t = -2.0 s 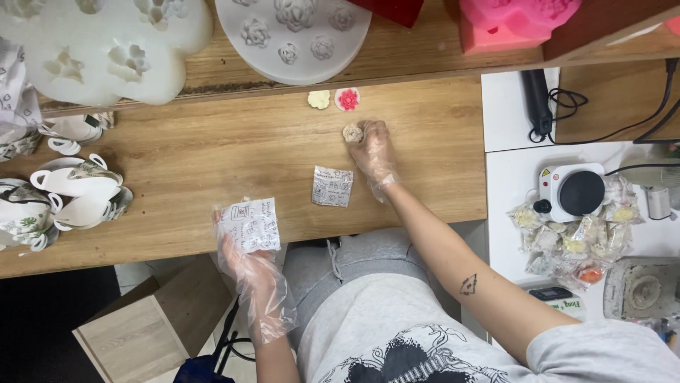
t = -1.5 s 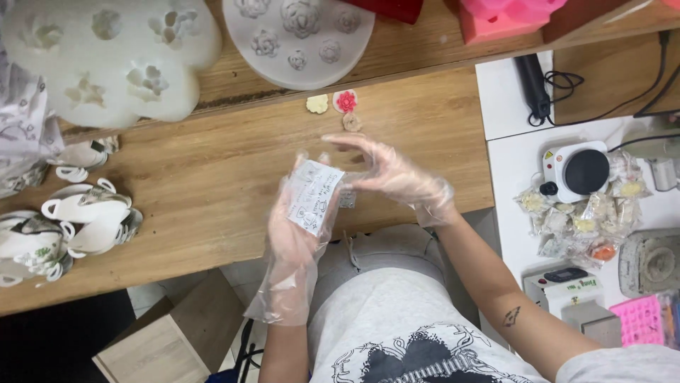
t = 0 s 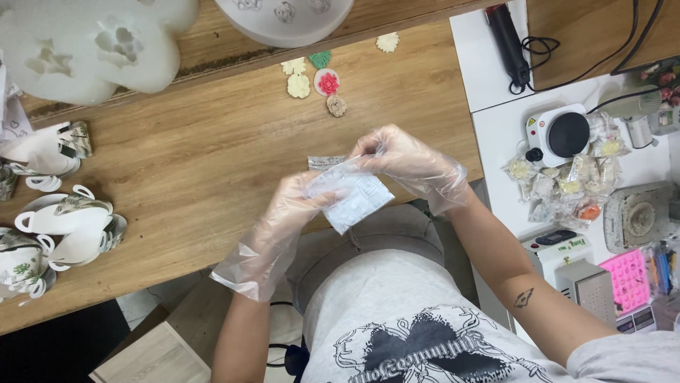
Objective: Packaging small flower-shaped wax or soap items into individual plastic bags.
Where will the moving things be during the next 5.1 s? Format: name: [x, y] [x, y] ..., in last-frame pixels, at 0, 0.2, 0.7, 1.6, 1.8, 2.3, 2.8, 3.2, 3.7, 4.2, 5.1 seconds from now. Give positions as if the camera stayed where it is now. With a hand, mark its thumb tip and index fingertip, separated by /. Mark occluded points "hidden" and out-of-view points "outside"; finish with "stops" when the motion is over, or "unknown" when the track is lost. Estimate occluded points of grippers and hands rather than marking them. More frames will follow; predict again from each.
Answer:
small printed plastic bag: [353, 196] [347, 195] [335, 161] [337, 148] [339, 149] [311, 215] stops
small printed plastic bag: [518, 168] [518, 168] [518, 168] [518, 168] [518, 168] [518, 168] [518, 168] [513, 176] [418, 128] [307, 129] [286, 155]
cream wax flower: [518, 168] [518, 168] [518, 168] [518, 168] [518, 168] [518, 168] [518, 168] [479, 153] [413, 128] [307, 128] [311, 138]
left hand: [341, 194]/[344, 181] [327, 202]/[324, 200] [298, 181]/[283, 159] [341, 185]/[336, 159] [342, 190]/[339, 160] [347, 193]/[345, 162] [357, 191]/[363, 164] [381, 196]/[389, 166] [355, 195]/[359, 168] [329, 192]/[316, 162] [281, 153]/[285, 127]
right hand: [354, 172]/[352, 171] [361, 168]/[359, 167] [352, 185]/[342, 173] [347, 186]/[339, 177] [352, 188]/[339, 179] [369, 195]/[362, 175] [517, 184]/[507, 187] [519, 168]/[512, 172] [418, 139]/[422, 128] [317, 129]/[309, 127] [306, 183]/[297, 160]

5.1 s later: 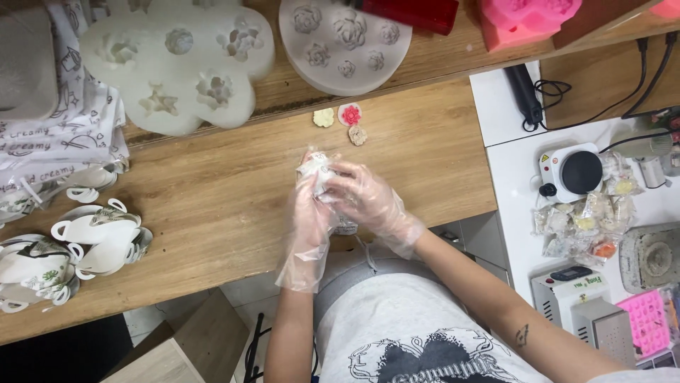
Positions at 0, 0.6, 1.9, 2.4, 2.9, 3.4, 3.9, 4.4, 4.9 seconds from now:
small printed plastic bag: [318, 173] [362, 161] [368, 182] [375, 184] [349, 174] [342, 173] [346, 176] [341, 161] [335, 168]
cream wax flower: [339, 157] [347, 169] [360, 205] [368, 201] [332, 192] [323, 195] [331, 195] [328, 178] [326, 183]
left hand: [312, 171]/[314, 147] [348, 178]/[338, 151] [335, 171]/[325, 153] [347, 179]/[342, 171] [322, 155]/[320, 149] [316, 153]/[312, 150] [326, 150]/[326, 149] [308, 167]/[317, 149] [298, 169]/[311, 158]
right hand: [335, 201]/[328, 178] [388, 160]/[388, 130] [374, 197]/[361, 173] [384, 155]/[394, 148] [408, 155]/[384, 154] [407, 172]/[391, 174] [375, 185]/[363, 165] [381, 170]/[372, 164] [375, 182]/[363, 176]

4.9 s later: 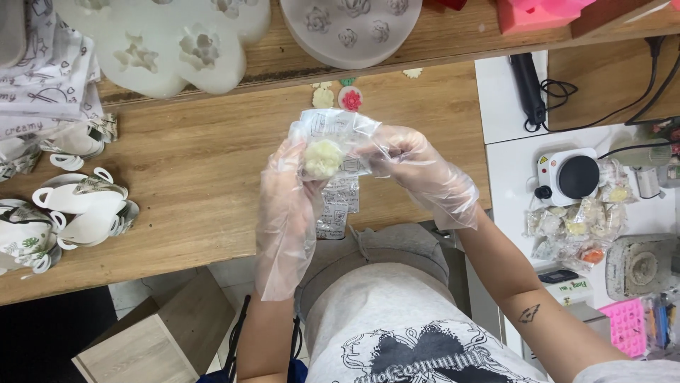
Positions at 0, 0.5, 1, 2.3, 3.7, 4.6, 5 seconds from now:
small printed plastic bag: [333, 144] [334, 140] [307, 175] [243, 193] [317, 190] [342, 212] [381, 162]
cream wax flower: [322, 157] [339, 160] [340, 170] [327, 116] stops
left hand: [294, 139]/[309, 131] [315, 144]/[327, 137] [279, 177]/[284, 171] [218, 204]/[224, 200] [300, 190]/[296, 177] [329, 201]/[329, 196] [275, 175]/[270, 184]
right hand: [372, 163]/[360, 155] [357, 165]/[345, 146] [347, 175]/[345, 168] [336, 132]/[336, 124] [333, 192]/[329, 188] [356, 194]/[351, 189] [394, 150]/[398, 150]

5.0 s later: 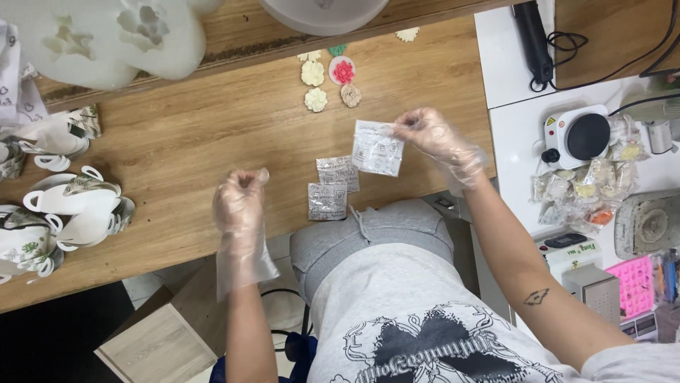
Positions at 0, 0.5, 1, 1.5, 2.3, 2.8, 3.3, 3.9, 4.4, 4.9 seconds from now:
small printed plastic bag: [327, 201] [327, 198] [326, 196] [339, 167] hidden hidden hidden hidden hidden hidden
small printed plastic bag: [377, 148] [329, 192] [328, 197] [338, 171] [338, 181] stops
small printed plastic bag: hidden hidden hidden hidden hidden hidden hidden [456, 113] [345, 137] [339, 161]
cream wax daisy: hidden hidden hidden hidden hidden hidden hidden [454, 117] [342, 142] [330, 164]
left hand: [266, 173]/[263, 183] [299, 183]/[292, 192] [324, 201]/[313, 198] [333, 176]/[325, 166] [360, 189]/[362, 166] [363, 198]/[367, 170] [368, 185]/[364, 148] [392, 126]/[406, 124] [323, 138]/[327, 102] [330, 157]/[332, 142]
right hand: [390, 134]/[393, 133] [331, 176]/[332, 173] [331, 186]/[340, 174] [352, 169]/[357, 163] [375, 176]/[368, 161] [615, 190]/[635, 195] [605, 177]/[601, 181] [449, 144]/[457, 122] [354, 172]/[385, 111] [356, 145]/[356, 140]

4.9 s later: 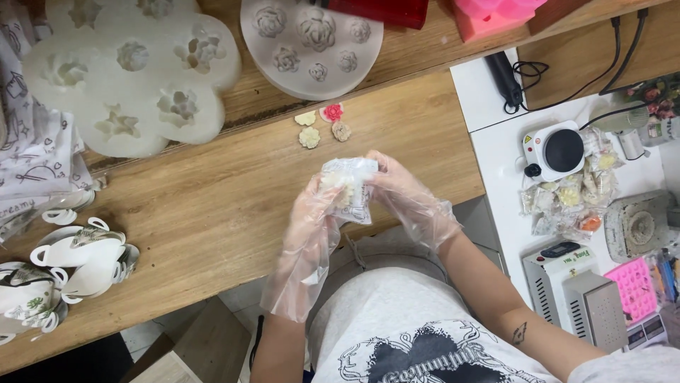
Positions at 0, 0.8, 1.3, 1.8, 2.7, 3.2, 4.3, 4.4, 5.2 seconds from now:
small printed plastic bag: [348, 188] [358, 201] [362, 229] [364, 188] [361, 223] [344, 188] [372, 196] [369, 186] [341, 197]
cream wax daisy: [340, 191] hidden hidden hidden hidden [325, 204] [360, 176] [365, 172] [331, 197]
left hand: [339, 185]/[340, 170] [358, 219]/[354, 211] [342, 233]/[350, 224] [302, 204]/[348, 189] [351, 205]/[354, 194] [350, 202]/[329, 189] [321, 205]/[333, 169] [304, 190]/[366, 170] [341, 211]/[307, 159]
right hand: [365, 173]/[364, 168] [369, 203]/[376, 194] [385, 229]/[386, 224] [388, 208]/[398, 208] [404, 206]/[404, 194] [378, 204]/[399, 166] [390, 203]/[383, 188] [390, 216]/[371, 201] [383, 216]/[382, 202]

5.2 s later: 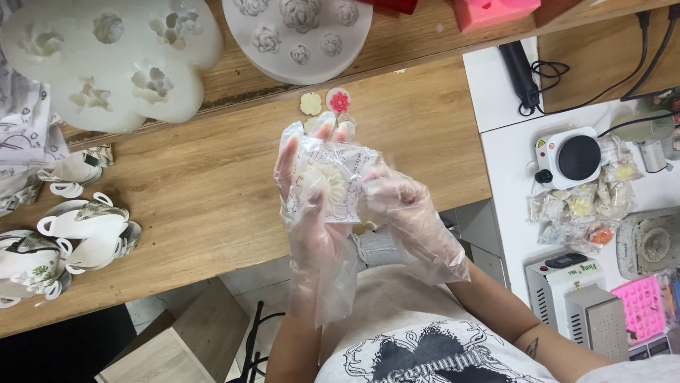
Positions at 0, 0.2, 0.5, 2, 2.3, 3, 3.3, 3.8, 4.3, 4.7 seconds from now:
small printed plastic bag: [329, 181] [330, 182] [334, 182] [300, 177] [315, 167] [321, 220] [333, 217] [335, 219] [332, 224] [333, 190]
cream wax daisy: [323, 183] [322, 185] [329, 186] [376, 133] stops
left hand: [321, 191]/[293, 138] [326, 187]/[291, 135] [320, 188]/[297, 133] [282, 197]/[288, 184] [265, 191]/[287, 175] [279, 193]/[265, 173] [325, 211]/[314, 173] [326, 216]/[327, 197] [323, 220]/[324, 212] [326, 179]/[322, 188]
right hand: [374, 205]/[374, 190] [363, 207]/[357, 194] [359, 195]/[349, 186] [329, 192]/[323, 187] [334, 178]/[339, 153] [337, 218]/[329, 174] [346, 211]/[331, 173] [358, 210]/[344, 193] [353, 214]/[348, 207] [354, 177]/[355, 182]

